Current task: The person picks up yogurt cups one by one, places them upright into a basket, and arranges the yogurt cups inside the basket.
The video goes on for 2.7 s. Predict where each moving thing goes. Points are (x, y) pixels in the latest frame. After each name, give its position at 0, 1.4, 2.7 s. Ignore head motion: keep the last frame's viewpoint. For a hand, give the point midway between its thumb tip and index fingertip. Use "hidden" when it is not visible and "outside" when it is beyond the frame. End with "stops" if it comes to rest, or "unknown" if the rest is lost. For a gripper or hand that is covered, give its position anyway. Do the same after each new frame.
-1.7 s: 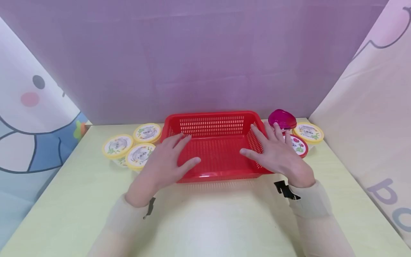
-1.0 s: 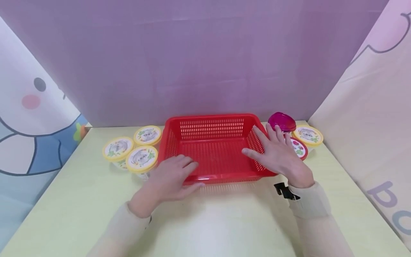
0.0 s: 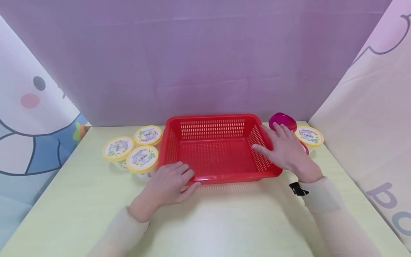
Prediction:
right hand: (257, 137) (266, 123) (270, 119)

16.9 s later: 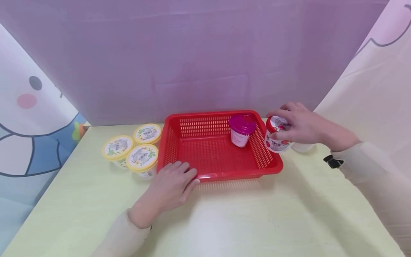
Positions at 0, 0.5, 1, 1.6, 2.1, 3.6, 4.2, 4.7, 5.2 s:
strawberry yogurt cup with red-rimmed lid: (279, 135) (267, 135) (258, 138) (250, 144) (246, 152) (245, 158) stops
right hand: (270, 129) (259, 128) (248, 131) (241, 140) (237, 149) (236, 158) (239, 147) (250, 141) unknown

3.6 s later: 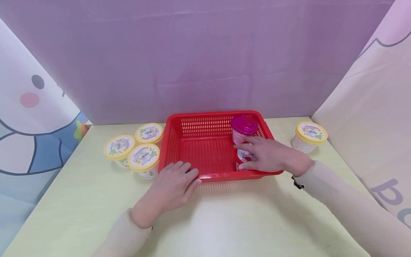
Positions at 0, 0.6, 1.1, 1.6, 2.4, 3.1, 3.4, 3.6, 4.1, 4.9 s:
right hand: (238, 159) (241, 148) (253, 141) unknown

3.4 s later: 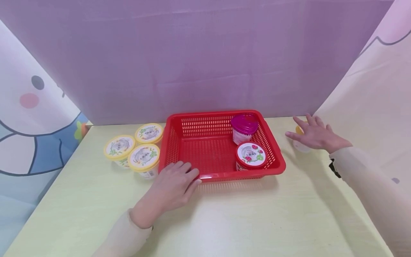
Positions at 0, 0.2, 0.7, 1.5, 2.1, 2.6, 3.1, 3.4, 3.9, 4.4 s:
yogurt cup with yellow-rimmed lid: (306, 138) (306, 138) (305, 137) (303, 139) (302, 140) (298, 138) (293, 131) (290, 129) (286, 125) hidden
right hand: (291, 125) (292, 124) (295, 127) (295, 130) (294, 129) (289, 127) (285, 121) (280, 121) (276, 116) unknown

